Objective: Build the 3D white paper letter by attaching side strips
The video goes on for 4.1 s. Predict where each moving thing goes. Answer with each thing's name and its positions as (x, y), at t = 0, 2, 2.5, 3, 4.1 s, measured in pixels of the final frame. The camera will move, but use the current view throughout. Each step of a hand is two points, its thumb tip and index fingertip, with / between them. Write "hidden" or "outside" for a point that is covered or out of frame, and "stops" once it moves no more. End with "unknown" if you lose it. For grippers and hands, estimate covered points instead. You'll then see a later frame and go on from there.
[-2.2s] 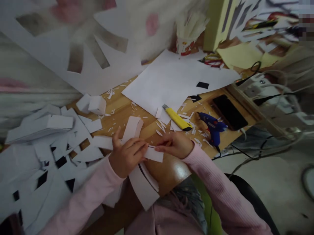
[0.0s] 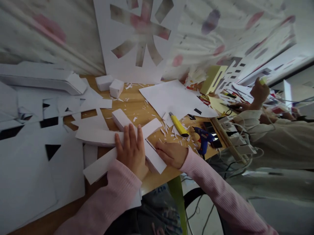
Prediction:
white 3D paper letter: (127, 147) (133, 147) (131, 147) (133, 142) (131, 128)
yellow utility knife: (179, 125) (179, 125) (179, 125) hidden (180, 158)
left hand: (138, 153)/(139, 127) (141, 155)/(149, 128) (142, 153)/(140, 129) (143, 149)/(131, 124) (136, 141)/(146, 116)
right hand: (156, 151)/(156, 154) (265, 173)/(268, 176) (195, 140)/(193, 142) unknown

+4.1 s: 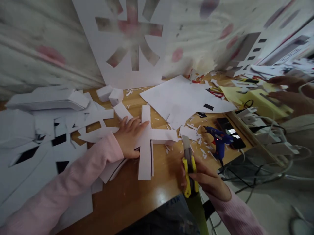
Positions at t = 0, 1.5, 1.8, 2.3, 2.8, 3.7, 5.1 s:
yellow utility knife: (189, 168) (172, 154) (171, 151) (167, 151) (169, 152) (167, 154) (172, 182)
left hand: (139, 151)/(147, 123) (138, 149)/(147, 124) (139, 148)/(147, 124) (145, 150)/(150, 125) (147, 160)/(151, 125) (147, 161)/(151, 125) (148, 147)/(150, 124)
right hand: (189, 170)/(183, 160) (173, 158)/(172, 148) (169, 150)/(168, 156) (164, 148)/(170, 159) (164, 149)/(170, 159) (164, 153)/(168, 161) (165, 190)/(173, 181)

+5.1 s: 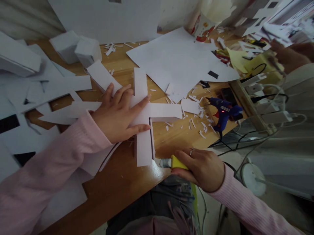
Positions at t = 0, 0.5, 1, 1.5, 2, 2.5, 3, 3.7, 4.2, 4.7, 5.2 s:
yellow utility knife: (180, 163) (177, 165) (177, 165) (176, 165) (185, 148) (177, 176) (175, 174) (190, 171) (174, 175) (176, 168) (176, 166)
left hand: (147, 126)/(147, 96) (147, 131)/(144, 92) (145, 134)/(144, 93) (144, 133)/(142, 94) (146, 137)/(145, 96) (146, 141)/(146, 98) (146, 140)/(146, 98) (143, 139)/(146, 97) (147, 139)/(147, 98) (144, 138)/(145, 97) (146, 141)/(149, 97)
right hand: (172, 172)/(176, 159) (168, 174)/(173, 160) (166, 173)/(175, 161) (166, 173)/(175, 161) (178, 159)/(184, 152) (167, 185)/(176, 174) (165, 181)/(173, 169) (177, 180)/(179, 166) (164, 182)/(173, 170) (167, 174)/(175, 163) (166, 171)/(174, 161)

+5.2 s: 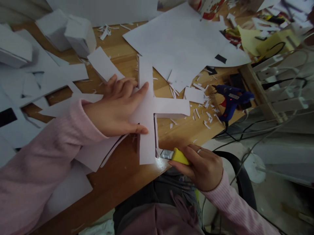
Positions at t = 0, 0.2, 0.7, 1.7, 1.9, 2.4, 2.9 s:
yellow utility knife: (180, 157) (179, 156) (183, 153) (195, 117) stops
left hand: (149, 132)/(150, 85) (149, 131)/(147, 84) (149, 123)/(143, 82) (150, 125)/(145, 82) (149, 124)/(145, 82) (149, 126)/(146, 82) (150, 127)/(147, 83)
right hand: (170, 162)/(178, 152) (169, 162)/(177, 151) (174, 156)/(179, 148) (165, 143)/(168, 144) (160, 142)/(162, 151) (160, 130)/(171, 145) (170, 138)/(170, 143)

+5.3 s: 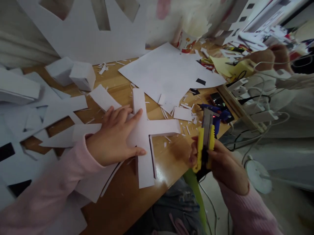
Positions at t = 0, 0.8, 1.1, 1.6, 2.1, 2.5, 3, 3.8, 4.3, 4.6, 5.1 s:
yellow utility knife: (205, 142) (189, 181) (189, 168) (188, 168) (188, 168) (188, 167) (200, 149) (187, 173) (194, 173) (195, 182) (188, 177)
left hand: (145, 150)/(140, 112) (144, 147)/(140, 111) (144, 150)/(140, 111) (142, 150)/(140, 111) (142, 150)/(139, 110) (143, 151)/(142, 111) (142, 154)/(143, 114) (146, 156)/(146, 115) (142, 149)/(140, 111) (146, 151)/(142, 112) (148, 152)/(147, 111)
right hand: (206, 147)/(192, 139) (177, 190)/(178, 170) (166, 181)/(176, 172) (166, 180)/(176, 172) (165, 179)/(175, 172) (163, 177)/(176, 170) (175, 154)/(183, 149) (164, 185)/(176, 176) (173, 172)/(184, 169) (175, 186)/(184, 180) (167, 182)/(176, 177)

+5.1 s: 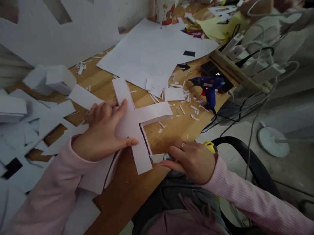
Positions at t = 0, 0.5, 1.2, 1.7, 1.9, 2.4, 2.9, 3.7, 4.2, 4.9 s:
white 3D paper letter: (111, 125) (111, 125) (111, 123) (110, 123) (111, 122) (111, 123) (113, 125) (115, 130) (117, 129) (117, 130)
yellow utility knife: (184, 155) (184, 152) (223, 126) (183, 149) (185, 149) (186, 144) (217, 116) (180, 128) stops
left hand: (138, 139)/(130, 99) (136, 138)/(126, 101) (138, 138)/(123, 100) (138, 137)/(124, 100) (137, 137)/(123, 100) (135, 138)/(123, 101) (138, 144)/(130, 103) (139, 145)/(128, 104) (141, 146)/(130, 104) (141, 148)/(132, 106)
right hand: (160, 163)/(174, 157) (158, 161)/(173, 154) (194, 121)/(197, 125) (158, 158)/(171, 149) (161, 158)/(174, 150) (159, 156)/(172, 148) (192, 113)/(197, 118) (149, 167)/(157, 164) (148, 164)/(157, 165) (164, 134)/(178, 144)

